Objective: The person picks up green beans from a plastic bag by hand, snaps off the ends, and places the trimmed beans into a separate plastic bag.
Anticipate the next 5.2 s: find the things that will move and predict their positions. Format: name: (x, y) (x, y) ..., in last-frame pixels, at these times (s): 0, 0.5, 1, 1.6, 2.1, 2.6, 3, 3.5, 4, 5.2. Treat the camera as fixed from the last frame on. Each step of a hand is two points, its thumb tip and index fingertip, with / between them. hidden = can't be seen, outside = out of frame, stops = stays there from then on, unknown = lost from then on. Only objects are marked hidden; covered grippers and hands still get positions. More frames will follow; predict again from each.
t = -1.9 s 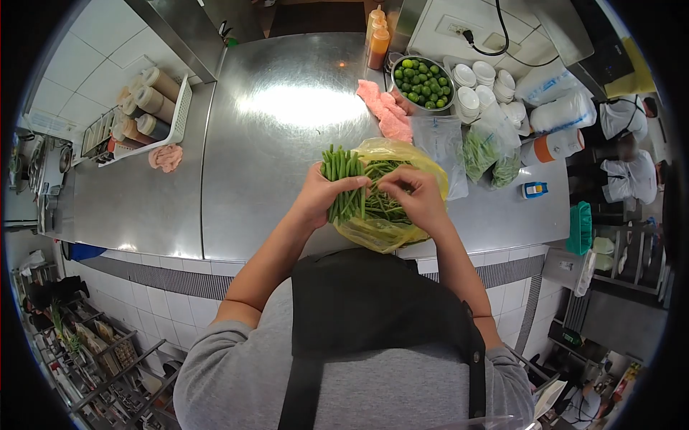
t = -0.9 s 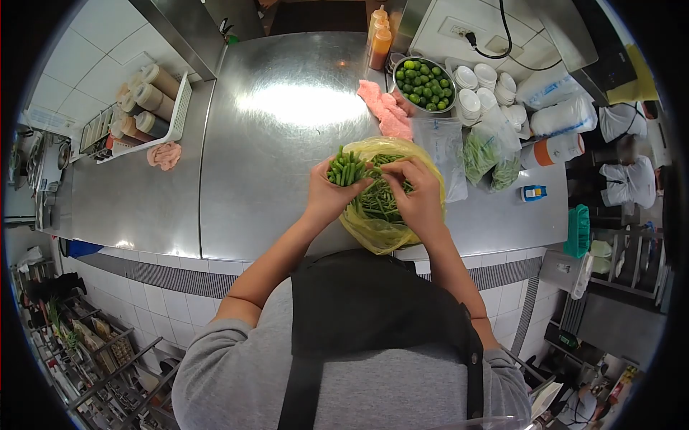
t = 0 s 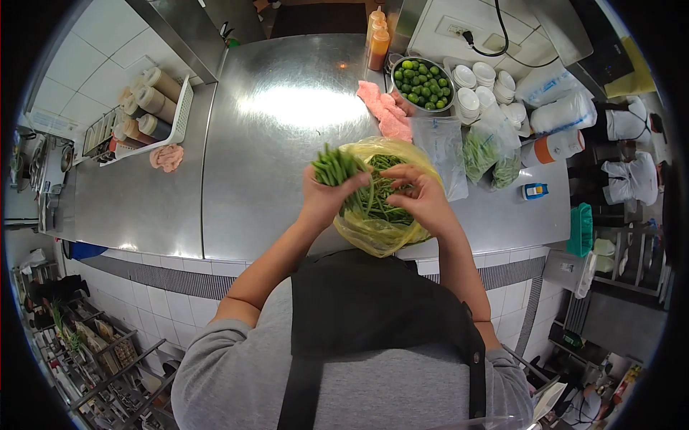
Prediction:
large bunch of green beans: (339, 172) (323, 168) (341, 190) (355, 183) (350, 185) (338, 175) (328, 174) (365, 220) (362, 188) (336, 173)
left hand: (372, 180)/(365, 172) (336, 151)/(335, 146) (353, 178)/(352, 167) (382, 191)/(376, 172) (375, 187)/(370, 172) (361, 169)/(352, 156) (342, 164)/(341, 152) (383, 243)/(385, 220) (387, 202)/(382, 185) (360, 170)/(351, 160)
right hand: (390, 186)/(391, 178) (381, 194)/(384, 188) (364, 189)/(361, 184) (390, 182)/(388, 172) (379, 199)/(373, 177) (385, 194)/(383, 192) (394, 190)/(392, 181) (396, 195)/(394, 188) (397, 186)/(395, 183) (387, 197)/(390, 197)

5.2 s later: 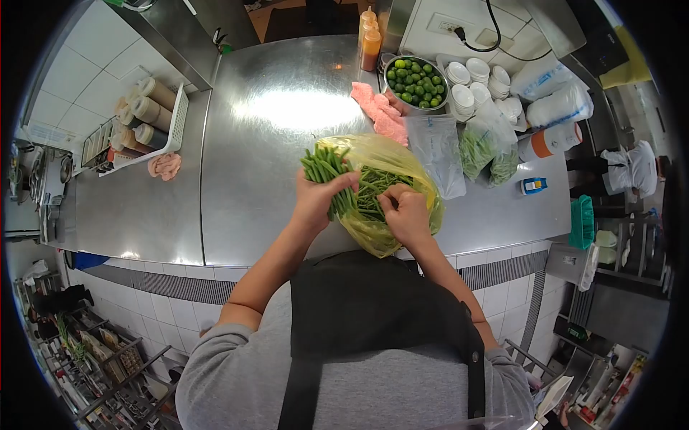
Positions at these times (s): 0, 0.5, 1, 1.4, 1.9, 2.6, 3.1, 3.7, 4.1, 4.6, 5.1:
large bunch of green beans: (331, 176) (349, 190) (351, 190) (352, 192) (310, 172) (344, 197) (361, 193) (336, 178) (336, 178) (362, 220) (386, 234)
left hand: (354, 173)/(345, 162) (373, 207)/(370, 190) (375, 207)/(372, 191) (379, 203)/(374, 189) (329, 171)/(323, 152) (371, 199)/(364, 189) (385, 206)/(382, 190) (355, 169)/(347, 160) (353, 169)/(344, 159) (380, 230)/(382, 204) (385, 269)/(392, 233)
right hand: (383, 199)/(386, 198) (381, 196)/(381, 195) (383, 190)/(388, 189) (385, 191)/(389, 190) (406, 182)/(412, 186) (394, 188)/(394, 180) (396, 186)/(395, 184) (393, 186)/(378, 200) (375, 200)/(377, 202) (390, 201)/(371, 186) (369, 247)/(360, 229)

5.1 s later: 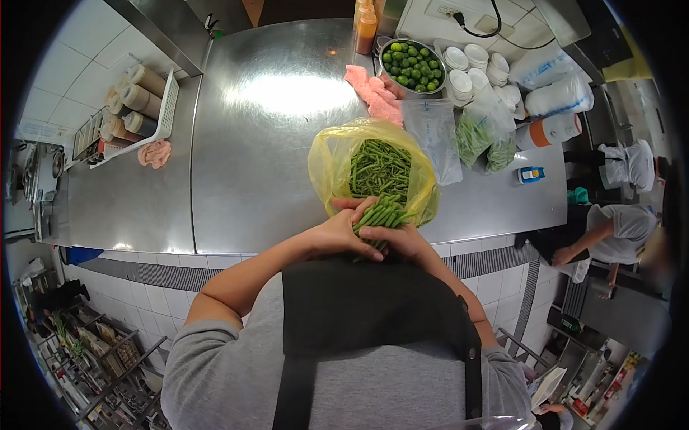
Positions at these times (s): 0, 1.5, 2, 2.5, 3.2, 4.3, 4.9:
large bunch of green beans: (380, 219) (503, 184) (465, 159) (460, 151) (438, 147) (403, 104) (410, 107)
clear plastic bag: (432, 140) (460, 51) (404, 135) (395, 125) (377, 110) (382, 92) (403, 91)
left hand: (380, 256)/(386, 219) (445, 56)/(451, 45) (396, 183)/(406, 173) (369, 162)/(388, 134) (411, 155)/(424, 117) (383, 96)/(407, 75) (400, 83)/(397, 66)
right hand: (362, 233)/(353, 215) (515, 170)/(513, 168) (473, 140)/(469, 131) (460, 133)/(461, 128) (424, 118)/(434, 117) (388, 115)/(398, 93) (402, 107)/(393, 86)

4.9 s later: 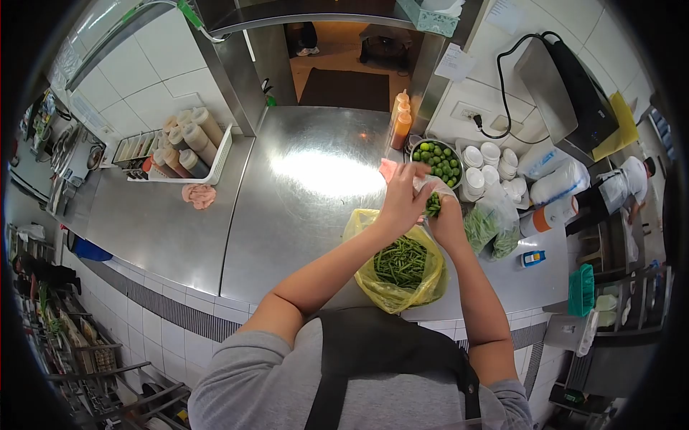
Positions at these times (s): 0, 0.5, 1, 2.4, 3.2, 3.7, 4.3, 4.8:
large bunch of green beans: (433, 204) (437, 215) (427, 222) (456, 209) (446, 223) (439, 228) (438, 239) (438, 239)
clear plastic bag: (428, 191) (426, 202) (425, 200) (461, 231) (459, 236) (451, 234) (447, 244) (447, 244)
left hand: (427, 186)/(426, 172) (432, 201)/(423, 201) (427, 221)/(419, 211) (458, 270)/(454, 237) (451, 277)/(442, 276) (458, 255)/(446, 262) (394, 245)/(392, 246) (374, 254)/(379, 232)
right hand: (426, 204)/(422, 187) (425, 216)/(426, 207) (423, 224)/(426, 214) (460, 207)/(454, 203) (437, 221)/(438, 212) (436, 227)/(439, 225) (425, 266)/(424, 262) (385, 242)/(389, 237)

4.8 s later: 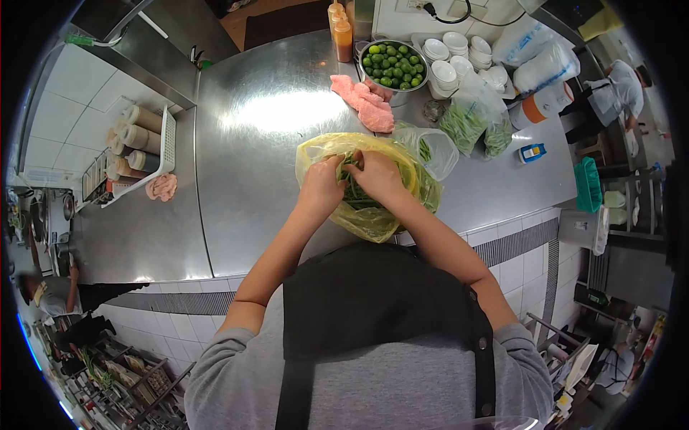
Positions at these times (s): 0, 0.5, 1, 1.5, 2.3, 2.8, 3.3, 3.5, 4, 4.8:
small bunch of green beans: (347, 164) (363, 175) (358, 180) (343, 162) (347, 164) (352, 168) (323, 153) (325, 154) (327, 159) (340, 171)
left hand: (343, 182)/(342, 155) (371, 186)/(368, 173) (356, 187)/(356, 182) (329, 148)/(322, 149) (352, 167)/(346, 165) (355, 173)/(355, 167) (330, 143)/(335, 138) (330, 144)/(335, 141) (334, 156)/(331, 154) (355, 173)/(355, 164)
right hand: (353, 166)/(357, 158) (369, 174)/(371, 175) (374, 161)/(384, 166) (351, 180)/(355, 174) (373, 170)/(368, 155) (368, 160)/(373, 165) (350, 179)/(356, 174) (362, 169)/(361, 164) (377, 171)/(372, 163) (372, 169)/(372, 165)

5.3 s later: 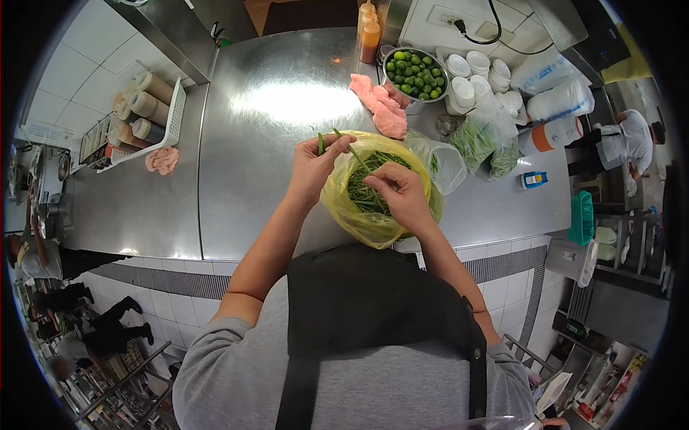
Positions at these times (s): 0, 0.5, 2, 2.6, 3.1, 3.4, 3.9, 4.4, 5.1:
small bunch of green beans: (322, 146) (324, 156) (328, 162) (325, 162) (327, 167) (344, 168) (347, 172) (317, 154) (337, 170)
left hand: (348, 141)/(353, 141) (332, 135)/(330, 157) (352, 146)/(359, 142) (332, 140)/(339, 142) (329, 145)/(331, 147) (377, 175)/(376, 161) (380, 187)/(373, 183) (354, 142)/(352, 138) (345, 146)/(339, 161)
right hand: (368, 182)/(367, 181) (360, 189)/(364, 187) (362, 185)/(364, 184) (373, 190)/(368, 184) (370, 184)/(368, 181) (383, 169)/(384, 165) (395, 161)/(399, 158) (364, 185)/(363, 189) (371, 179)/(371, 175)

